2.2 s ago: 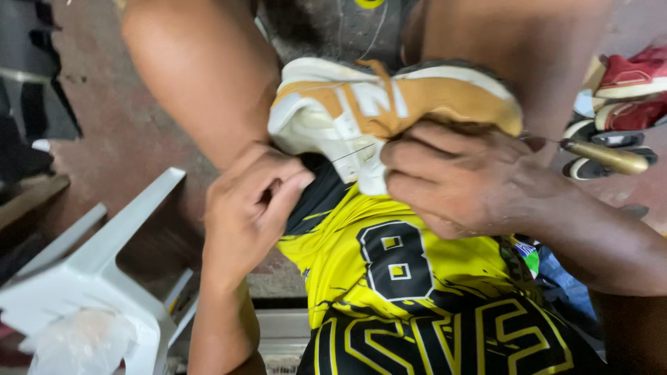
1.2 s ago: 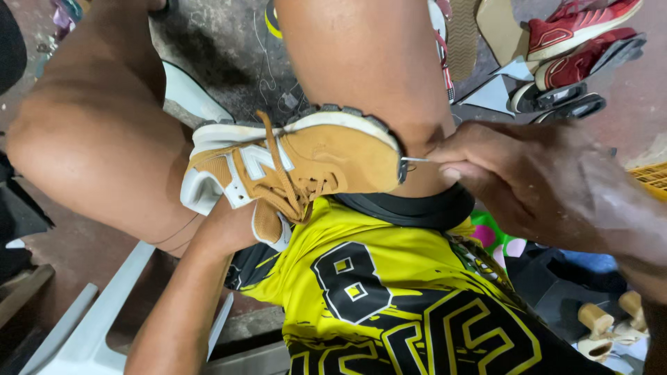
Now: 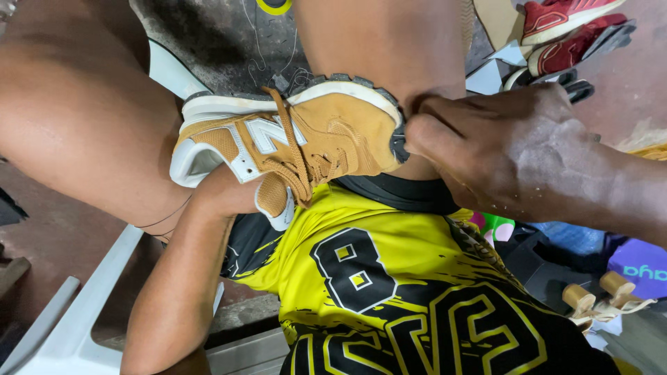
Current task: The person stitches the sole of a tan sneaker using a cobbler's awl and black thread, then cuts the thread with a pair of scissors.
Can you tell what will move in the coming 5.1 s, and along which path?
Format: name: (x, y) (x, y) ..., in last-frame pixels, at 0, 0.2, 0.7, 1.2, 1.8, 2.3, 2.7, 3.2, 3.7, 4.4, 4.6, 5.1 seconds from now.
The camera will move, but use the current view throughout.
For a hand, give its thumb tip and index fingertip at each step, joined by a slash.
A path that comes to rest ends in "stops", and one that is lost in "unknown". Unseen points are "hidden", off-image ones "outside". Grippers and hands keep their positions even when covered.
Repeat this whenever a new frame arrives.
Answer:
tan sneaker with white N logo: (290, 143) (291, 139) (295, 144) (295, 146) (359, 129) (394, 138) (381, 140) (302, 128) (348, 128) (366, 127) (368, 122) (330, 140)
cobbler's awl with wooden handle: (448, 141) (458, 140) (473, 130) (529, 99) (543, 127) (483, 148) (505, 133) (494, 136) (476, 140) (546, 122) (496, 158) (472, 144)
black thread: (162, 221) (161, 219) (167, 213) (444, 119) (480, 133) (403, 127) (403, 122) (453, 150) (431, 171) (476, 136) (476, 136) (197, 204)
left hand: (300, 182)/(309, 151) (293, 177)/(301, 151) (284, 181)/(287, 148) (267, 188)/(277, 161) (480, 140)/(481, 120) (393, 105)/(382, 98) (370, 106)/(368, 66) (394, 132)/(408, 73) (438, 181)/(460, 51) (466, 169)/(478, 14) (461, 167)/(481, 29) (255, 220)/(237, 210)
right hand: (436, 149)/(432, 131) (448, 150)/(437, 129) (452, 142)/(462, 117) (483, 133)/(557, 105) (474, 158)/(539, 120) (432, 154)/(435, 134) (448, 165)/(451, 151) (468, 166)/(466, 166) (429, 171)/(442, 151) (525, 114)/(527, 84) (482, 149)/(480, 117) (413, 178)/(443, 101)

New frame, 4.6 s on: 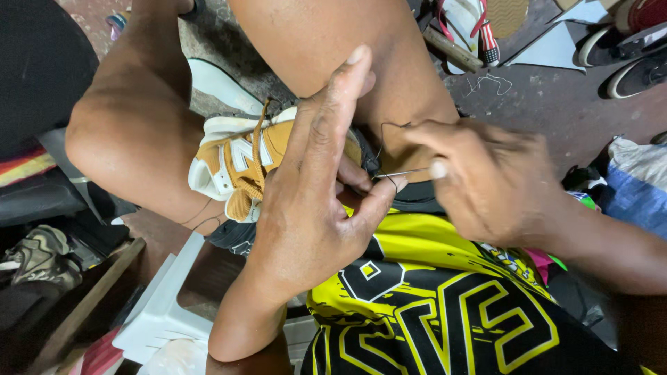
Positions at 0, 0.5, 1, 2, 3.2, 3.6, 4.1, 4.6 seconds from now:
tan sneaker with white N logo: (271, 154) (290, 158) (298, 139) (288, 157) (295, 151) (289, 154) (288, 159) (289, 165)
cobbler's awl with wooden handle: (438, 170) (419, 154) (427, 116) (420, 146) (473, 129) (450, 145) (415, 151) (405, 138)
black thread: (386, 156) (210, 207) (199, 212) (205, 204) (404, 135) (399, 155) (187, 212) (177, 226)
left hand: (394, 181)/(350, 64) (252, 224)/(234, 216) (257, 213)/(228, 202) (140, 228)/(141, 239) (266, 174)/(258, 186) (260, 179)/(251, 158) (268, 178)/(274, 169) (249, 190)/(256, 193)
right hand: (436, 158)/(424, 128) (375, 188)/(386, 114) (375, 148)/(399, 87) (372, 170)/(379, 109) (425, 183)/(404, 111) (415, 167)/(425, 159) (396, 157)/(404, 162) (384, 151)/(398, 157)

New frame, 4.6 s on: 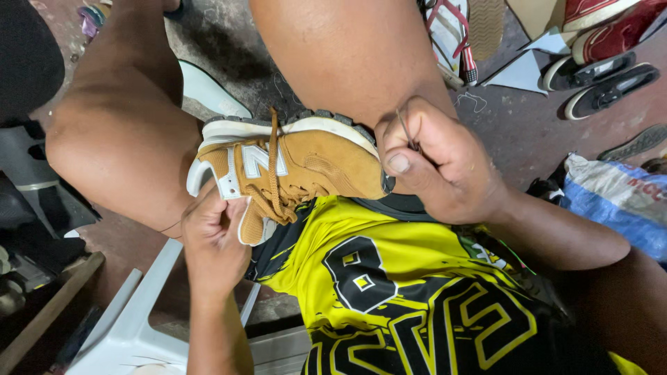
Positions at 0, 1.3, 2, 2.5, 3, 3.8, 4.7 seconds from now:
tan sneaker with white N logo: (290, 167) (292, 199) (288, 199) (292, 179) (300, 162) (265, 161) (299, 153)
cobbler's awl with wooden handle: (414, 144) (394, 218) (395, 219) (404, 204) (429, 180) (419, 165) (282, 235)
black thread: (172, 226) (177, 194) stops
left hand: (249, 190)/(255, 194) (348, 259)/(328, 212) (345, 255)/(321, 208) (361, 229)/(337, 180) (368, 197)/(366, 137) (366, 179)/(359, 121) (262, 187)/(256, 174)
right hand: (393, 155)/(405, 161) (393, 221)/(362, 215) (392, 223)/(356, 216) (413, 208)/(370, 192) (433, 188)/(393, 168) (409, 169)/(387, 153) (530, 314)/(528, 282)

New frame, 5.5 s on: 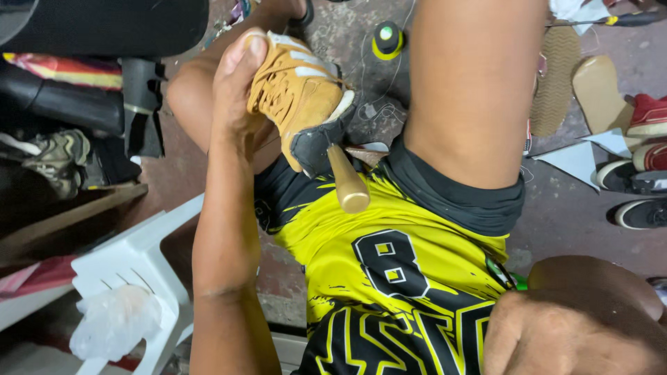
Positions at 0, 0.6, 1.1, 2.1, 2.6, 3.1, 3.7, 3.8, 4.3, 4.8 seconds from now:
tan sneaker with white N logo: (297, 102) (294, 91) (296, 92) (299, 100) (306, 107) (308, 108) (302, 103) (302, 103) (305, 104) (304, 78)
black thread: (233, 141) (233, 141) (233, 141) (362, 144) (356, 138) (352, 140) (348, 142) (346, 141) (327, 130) (190, 148)
left hand: (257, 43)/(273, 52) (267, 32)/(278, 42) (277, 33)/(292, 45) (290, 41)/(297, 55) (304, 53)/(308, 66) (308, 51)/(313, 63) (297, 45)/(304, 51) (296, 45)/(303, 51) (297, 47)/(303, 53) (258, 16)/(268, 37)
right hand: (519, 302)/(517, 275) (455, 274)/(447, 252) (350, 136)/(334, 120) (285, 117)/(291, 117) (286, 109)/(293, 109) (286, 111)/(293, 115) (287, 115)/(293, 118) (288, 116)/(295, 118) (292, 96)/(306, 104) (386, 116)/(392, 88)

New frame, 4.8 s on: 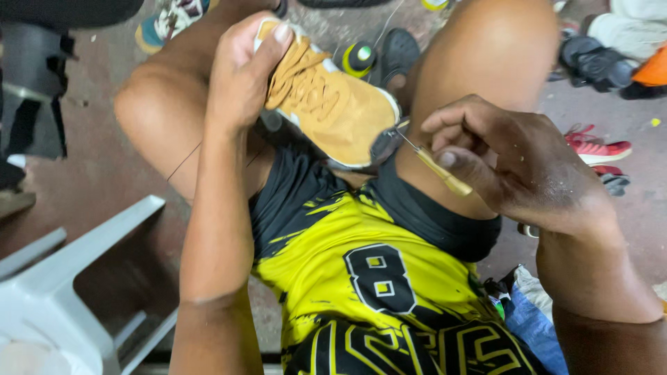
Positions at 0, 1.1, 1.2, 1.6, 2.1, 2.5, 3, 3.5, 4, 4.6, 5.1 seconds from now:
tan sneaker with white N logo: (325, 99) (411, 83) (416, 76) (413, 84) (437, 81) (442, 80) (361, 115) (359, 114) (348, 115) (355, 119) (351, 120)
cobbler's awl with wooden handle: (436, 167) (436, 167) (436, 167) (436, 167) (436, 167) (436, 167) (570, 135) (545, 147) (527, 146) (539, 155) (544, 147)
black thread: (184, 161) (321, 121) (326, 120) (300, 133) (239, 129) (227, 140) (209, 146) (207, 145) (197, 152) hidden hidden
left hand: (290, 28)/(290, 50) (273, 125)/(255, 79) (320, 162)/(283, 105) (238, 126)/(245, 115) (353, 140)/(351, 132) (351, 130)/(347, 127) (339, 147)/(343, 124) (343, 152)/(351, 128) (335, 153)/(346, 130) (334, 149)/(343, 128) (326, 145)/(331, 124)
right hand: (441, 159)/(435, 129) (422, 88)/(443, 107) (436, 89)/(452, 118) (427, 106)/(444, 120) (409, 144)/(428, 137) (415, 151)/(435, 137) (545, 163)/(563, 118) (557, 164)/(552, 136) (527, 157)/(517, 130) (530, 150)/(532, 127) (512, 143)/(554, 138)

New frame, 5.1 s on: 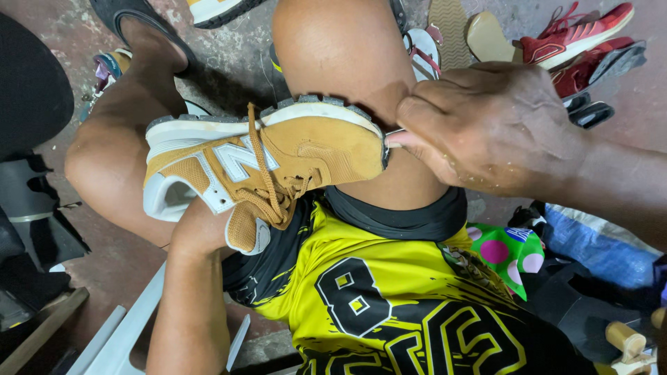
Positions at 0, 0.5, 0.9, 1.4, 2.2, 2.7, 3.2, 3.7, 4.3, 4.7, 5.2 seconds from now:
tan sneaker with white N logo: (265, 167) (262, 166) (259, 165) (252, 157) (269, 154) (249, 194) (257, 194) (305, 173) (239, 169) (233, 158) (250, 159)
cobbler's awl with wooden handle: (438, 125) (462, 105) (480, 105) (455, 130) (451, 121) (400, 197) (379, 216) (452, 162) (487, 108) (424, 157) (465, 141)
black thread: hidden (404, 124) (402, 135) (406, 156) (323, 149) (202, 230) (235, 235) (380, 180) (409, 128) (385, 134) (399, 158)
left hand: (261, 194)/(259, 168) (257, 208)/(255, 178) (175, 229)/(169, 216) (402, 126)/(395, 122) (278, 147)/(267, 106) (105, 276)/(86, 219) (148, 277)/(146, 227) (312, 153)/(326, 123) (388, 142)/(411, 92) (370, 132)/(390, 88) (415, 185)/(426, 103)
right hand: (393, 146)/(431, 124) (418, 141)/(490, 99) (434, 149)/(511, 114) (422, 174)/(455, 133) (401, 138)/(387, 121) (339, 206)/(312, 176) (340, 216)/(342, 205) (426, 187)/(413, 190) (459, 122)/(451, 122) (392, 174)/(390, 158) (415, 153)/(421, 144)

